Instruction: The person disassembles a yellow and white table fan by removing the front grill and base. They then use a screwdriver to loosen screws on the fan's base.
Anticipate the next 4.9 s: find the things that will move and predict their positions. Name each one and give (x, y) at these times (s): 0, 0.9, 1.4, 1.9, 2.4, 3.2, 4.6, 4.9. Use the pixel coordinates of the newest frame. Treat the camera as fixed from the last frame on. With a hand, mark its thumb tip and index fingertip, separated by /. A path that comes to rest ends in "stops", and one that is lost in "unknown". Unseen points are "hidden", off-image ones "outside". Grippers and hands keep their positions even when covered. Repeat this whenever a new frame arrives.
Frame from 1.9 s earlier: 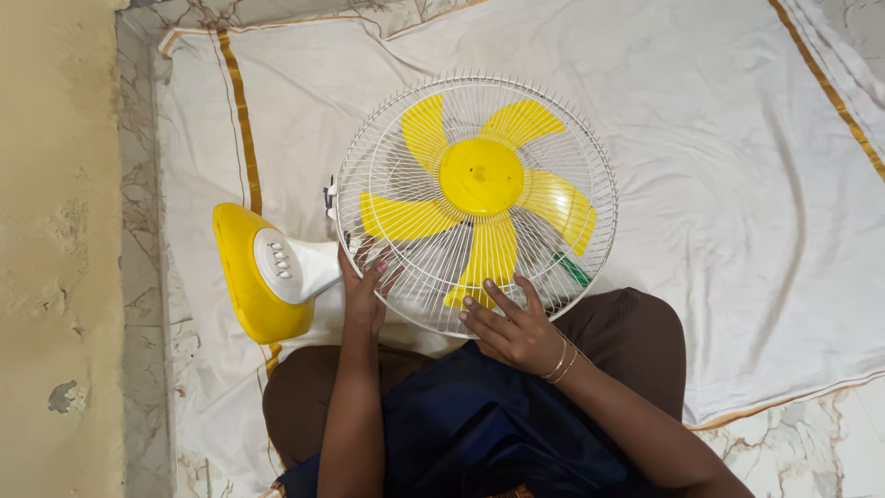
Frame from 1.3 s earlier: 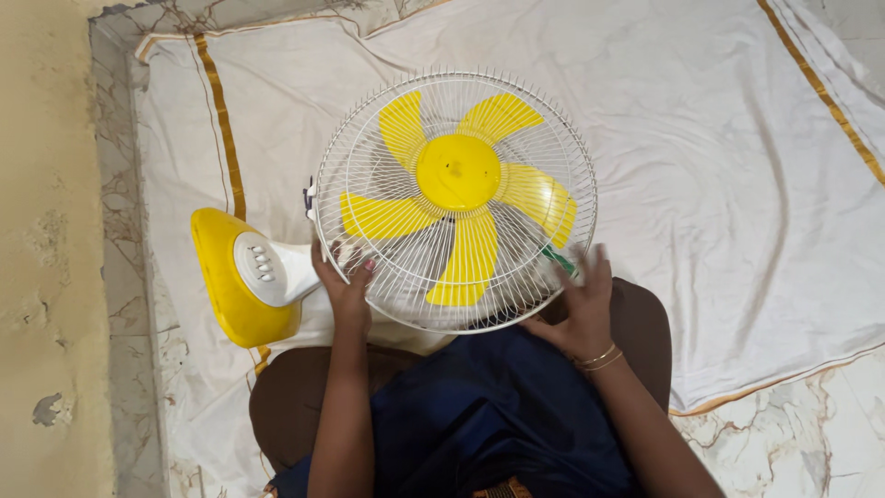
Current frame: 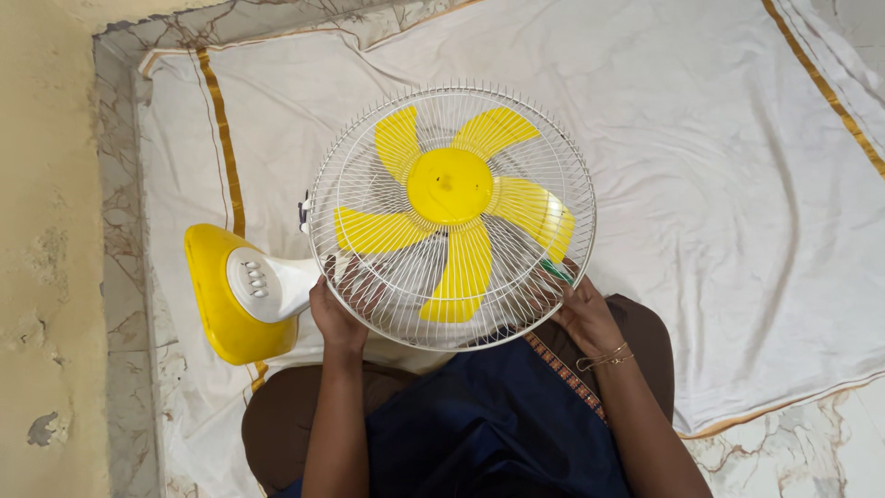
left hand: (323, 275)/(349, 250) (315, 271)/(344, 249) (317, 270)/(343, 250) (319, 266)/(333, 248) (317, 263)/(340, 248) (316, 261)/(314, 241) (333, 265)/(314, 251) (325, 254)/(313, 242)
right hand: (566, 286)/(556, 261) (560, 297)/(556, 266) (583, 272)/(589, 248) (583, 269)/(604, 236) (567, 287)/(600, 242) (568, 281)/(600, 240) (581, 280)/(615, 231) (576, 262)/(620, 211)

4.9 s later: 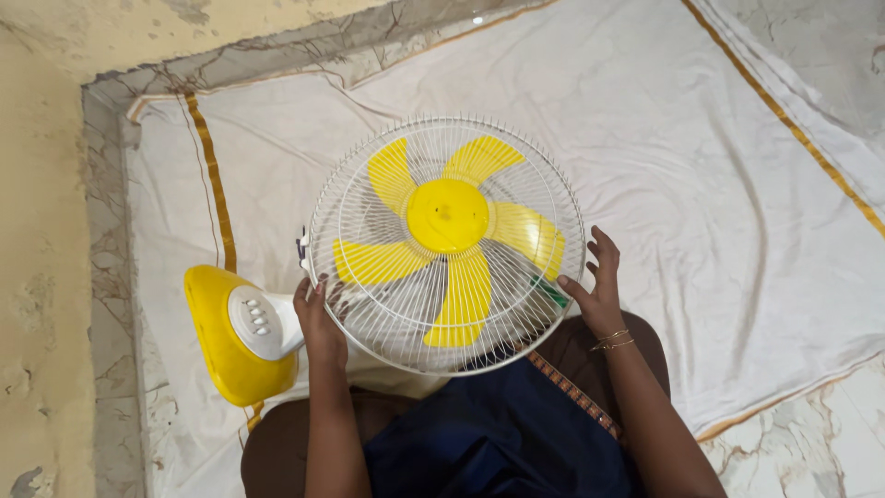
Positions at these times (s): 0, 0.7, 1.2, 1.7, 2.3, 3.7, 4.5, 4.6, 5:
left hand: (318, 283)/(306, 273) (345, 296)/(334, 278) (337, 294)/(329, 276) (333, 293)/(329, 276) (333, 292)/(331, 278) (334, 278)/(318, 264) stops
right hand: (559, 280)/(596, 230) (557, 290)/(594, 240) (547, 294)/(589, 248) (545, 293)/(588, 248) (550, 289)/(588, 241) (443, 91)/(464, 109) (444, 100)/(459, 117) (445, 102)/(460, 115) (438, 102)/(448, 112)

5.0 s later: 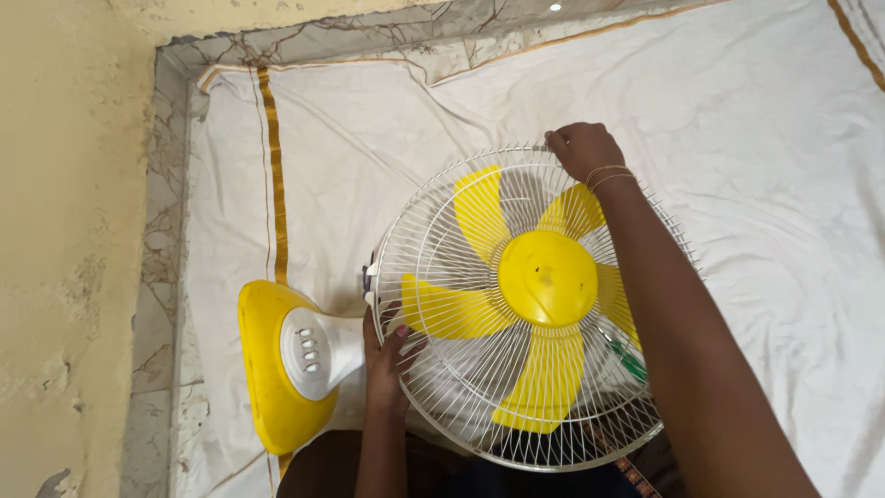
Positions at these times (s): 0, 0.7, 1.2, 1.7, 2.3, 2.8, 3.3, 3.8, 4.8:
yellow and white table fan: (502, 307) (501, 296) (502, 293) (488, 281) (479, 295) (520, 262) (579, 238) (536, 227) (449, 215)
left hand: (404, 328)/(383, 300) (407, 328)/(388, 297) (413, 331)/(382, 296) (292, 377)/(237, 378) (291, 392)/(275, 371) (331, 354)/(318, 332) (381, 328)/(374, 298) (339, 310)/(328, 288) (240, 320)/(219, 285)
right hand: (547, 135)/(553, 145) (673, 281)/(702, 262) (694, 335)/(679, 308) (689, 336)/(663, 324) (655, 357)/(640, 320) (707, 337)/(691, 301) (783, 325)/(746, 288) (718, 299)/(698, 273) (614, 293)/(593, 265)

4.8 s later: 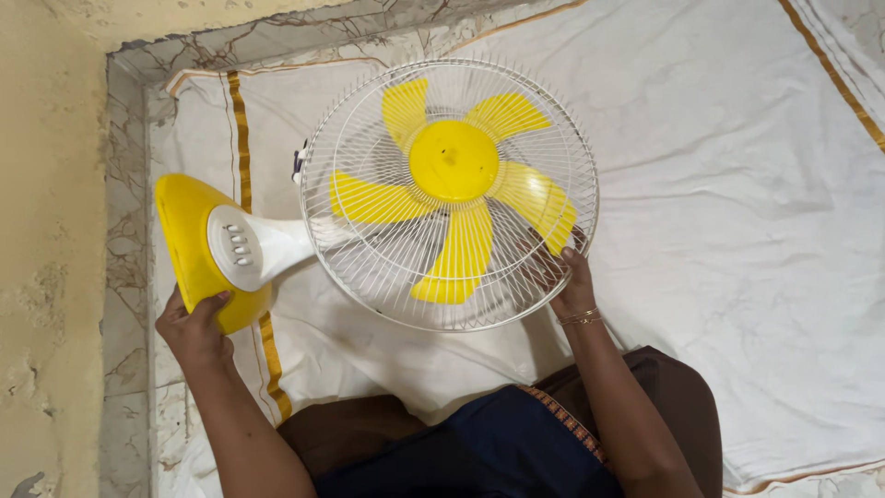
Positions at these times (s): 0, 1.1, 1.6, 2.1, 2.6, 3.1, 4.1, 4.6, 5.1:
yellow and white table fan: (418, 201) (548, 208) (549, 206) (553, 215) (558, 228) (558, 228) (558, 228) (558, 223) (560, 221)
green-handled screwdriver: (539, 278) (539, 278) (539, 278) (539, 278) (554, 346) (545, 350) (490, 400) (481, 363) (491, 363)
white cloth with gold stripes: (526, 242) (526, 242) (526, 242) (526, 242) (542, 277) (532, 284) (517, 267) stops
left hand: (226, 298)/(205, 269) (362, 299)/(355, 263) (367, 292)/(359, 269) (374, 323)/(353, 287) (281, 435)/(280, 416) outside (271, 386)/(255, 360) (375, 329)/(365, 305) (384, 332)/(375, 318)
right hand: (568, 250)/(550, 231) (717, 266)/(703, 233) (716, 256)/(682, 238) (645, 298)/(626, 282) (552, 316)/(566, 303) (551, 345)/(561, 336) (515, 410)/(525, 402) (516, 381)/(513, 361) (543, 345)/(556, 314)

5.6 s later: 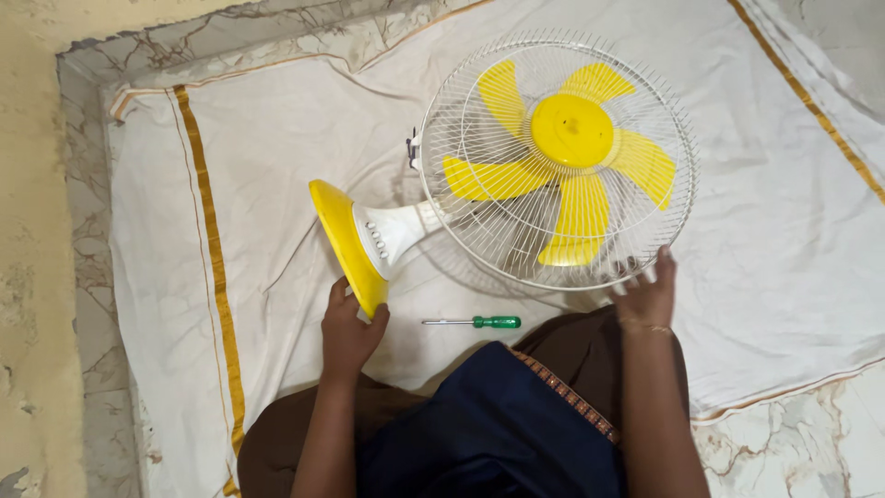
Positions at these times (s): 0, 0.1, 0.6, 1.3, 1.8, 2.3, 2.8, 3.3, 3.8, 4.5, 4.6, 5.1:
yellow and white table fan: (528, 176) (526, 174) (517, 168) (523, 163) (527, 190) (493, 175) (466, 184) (471, 183) (467, 185) (459, 214) (456, 216) (464, 225)
left hand: (382, 305)/(373, 285) (383, 306)/(374, 286) (368, 251)/(331, 234) (444, 126)/(428, 126) (453, 169)/(430, 145) (398, 170)/(371, 119) (384, 186)/(357, 141) (385, 186)/(363, 137) (364, 172)/(335, 98) (364, 197)/(345, 151) (363, 206)/(343, 162) (388, 237)/(359, 193)
right hand: (664, 251)/(649, 251) (673, 236)/(655, 238) (651, 236)/(630, 227) (701, 200)/(679, 198) (690, 193)/(680, 198) (646, 190)/(643, 177) (605, 190)/(602, 179) (614, 196)/(611, 186) (608, 215)/(600, 199) (594, 227)/(583, 220) (589, 229)/(576, 223) (593, 229)/(588, 228)

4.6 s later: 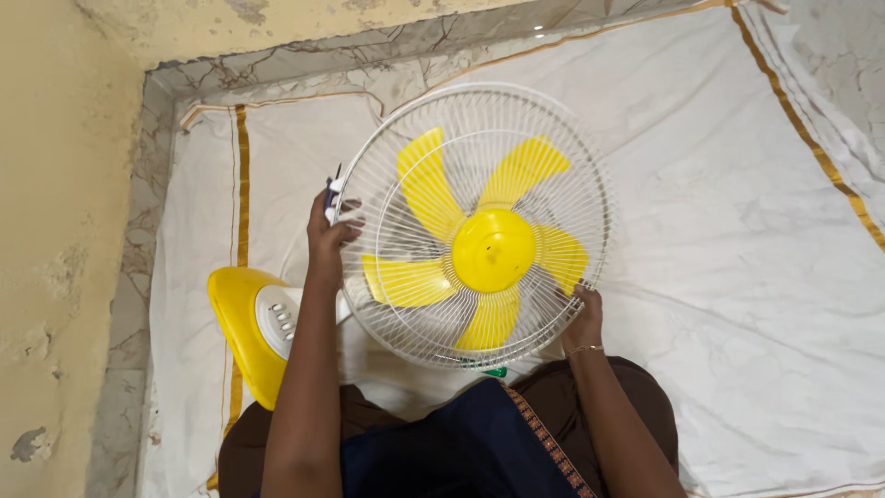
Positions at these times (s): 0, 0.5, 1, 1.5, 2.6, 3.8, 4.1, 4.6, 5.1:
yellow and white table fan: (451, 252) (457, 263) (456, 261) (447, 269) (447, 267) (465, 268) stops
left hand: (346, 229)/(338, 186) (368, 261)/(350, 216) (372, 272)/(349, 233) (378, 273)/(350, 237) (376, 269)/(348, 233) (414, 249)/(358, 208) (412, 249)/(357, 211) (433, 204)/(383, 167) (481, 205)/(422, 150)
right hand: (580, 289)/(570, 280) (585, 289)/(582, 287) (592, 279)/(623, 272) (445, 175)/(463, 119) (433, 195)/(457, 138) (578, 265)/(613, 240) (576, 261)/(612, 236) stops

